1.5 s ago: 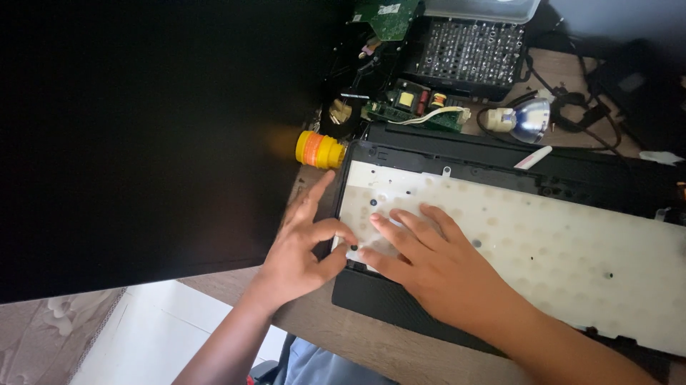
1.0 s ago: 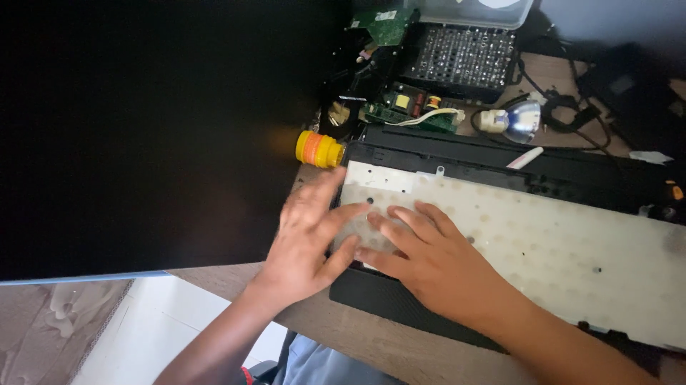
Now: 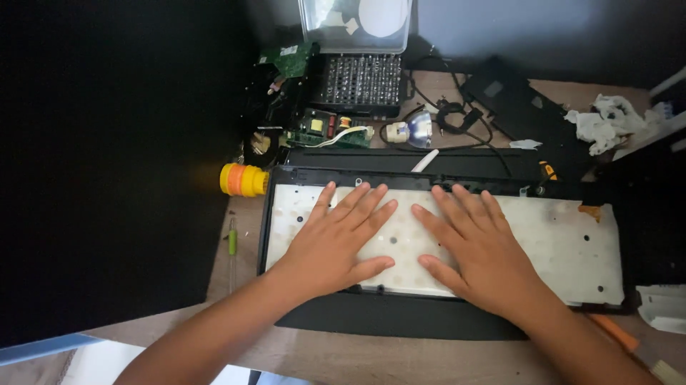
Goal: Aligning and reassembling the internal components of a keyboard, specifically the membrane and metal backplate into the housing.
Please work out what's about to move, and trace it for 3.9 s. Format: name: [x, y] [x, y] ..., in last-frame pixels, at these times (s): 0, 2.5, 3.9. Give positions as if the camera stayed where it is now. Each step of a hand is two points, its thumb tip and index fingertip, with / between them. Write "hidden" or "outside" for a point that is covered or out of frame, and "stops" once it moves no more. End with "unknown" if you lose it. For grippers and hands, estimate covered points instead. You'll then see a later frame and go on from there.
translucent white rubber keyboard membrane: [442, 242] [565, 250] [438, 256]
left hand: [391, 263]/[396, 204] [403, 293]/[461, 285] [325, 233]/[331, 229]
right hand: [424, 259]/[414, 209] outside [547, 264]/[552, 274]

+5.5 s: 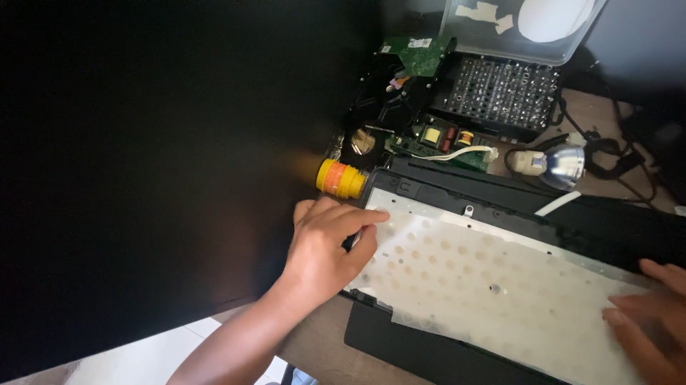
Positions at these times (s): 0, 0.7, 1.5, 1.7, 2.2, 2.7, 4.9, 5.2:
translucent white rubber keyboard membrane: [504, 291] [504, 292] [502, 294] [501, 293] [501, 291] [504, 298] [573, 317] [558, 314]
left hand: [368, 227]/[384, 219] [358, 215]/[376, 208] [377, 225]/[388, 211] [376, 225]/[388, 216] [371, 222]/[385, 195] [371, 216]/[369, 208] [377, 218]/[391, 199] [375, 226]/[380, 209]
right hand: [615, 314]/[618, 300] [618, 309]/[610, 291] [612, 308]/[606, 286] [621, 307]/[613, 288] [610, 303]/[610, 282] [630, 295]/[628, 291] unknown

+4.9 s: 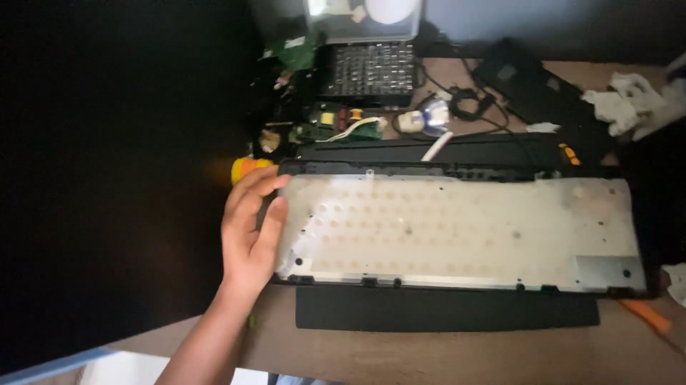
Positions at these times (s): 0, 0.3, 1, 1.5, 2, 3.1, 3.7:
translucent white rubber keyboard membrane: [456, 230] [449, 233] [437, 237] [447, 235] [441, 238] [427, 239] [425, 238]
left hand: [279, 199]/[288, 179] [282, 208]/[282, 191] [324, 251]/[316, 185] [315, 234]/[312, 189] stops

